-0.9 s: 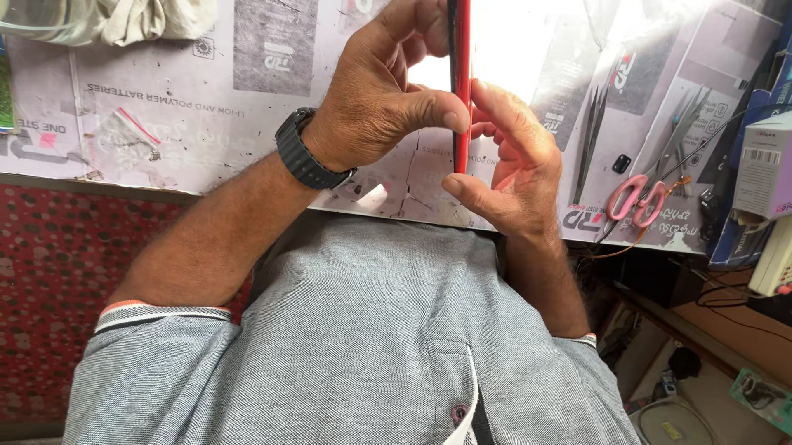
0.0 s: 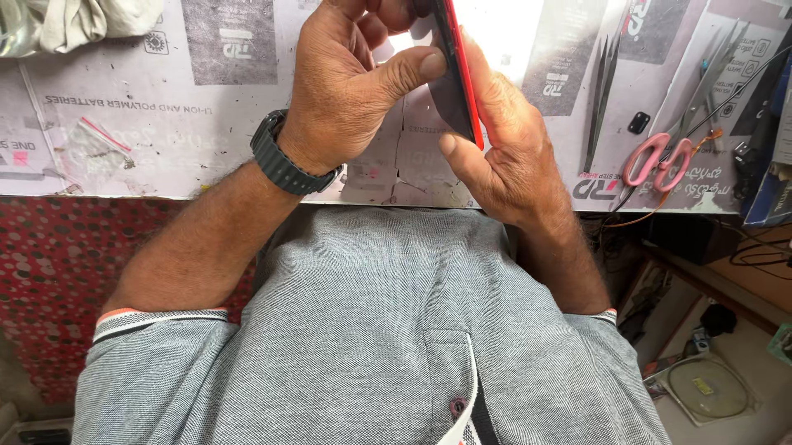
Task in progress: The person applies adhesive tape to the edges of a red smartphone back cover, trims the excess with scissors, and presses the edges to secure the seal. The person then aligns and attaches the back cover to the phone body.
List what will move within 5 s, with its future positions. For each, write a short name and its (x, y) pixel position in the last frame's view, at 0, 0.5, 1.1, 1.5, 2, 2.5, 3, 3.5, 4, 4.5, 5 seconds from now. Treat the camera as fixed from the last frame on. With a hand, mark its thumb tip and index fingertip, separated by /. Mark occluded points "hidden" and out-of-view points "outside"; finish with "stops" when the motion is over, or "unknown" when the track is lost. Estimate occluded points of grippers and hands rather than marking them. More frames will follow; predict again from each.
red smartphone: (454, 64) (451, 65) (432, 76) (425, 65) (420, 68) (420, 73) (420, 76) (414, 73) (413, 74) (424, 74) (422, 74)
left hand: (435, 73)/(420, 19) (441, 68)/(413, 12) (371, 57)/(371, 39) (360, 61)/(370, 38) (342, 61)/(356, 38) (333, 65)/(328, 54) (327, 69)/(334, 55) (328, 60)/(333, 55) (325, 64)/(322, 66) (324, 58)/(319, 59) (328, 51)/(303, 57)
right hand: (441, 138)/(468, 46) (437, 107)/(456, 49) (463, 114)/(468, 93) (458, 113)/(475, 77) (452, 116)/(472, 78) (458, 117)/(470, 81) (458, 115)/(467, 79) (464, 120)/(481, 82) (466, 119)/(482, 82) (480, 123)/(500, 82) (481, 120)/(500, 87)

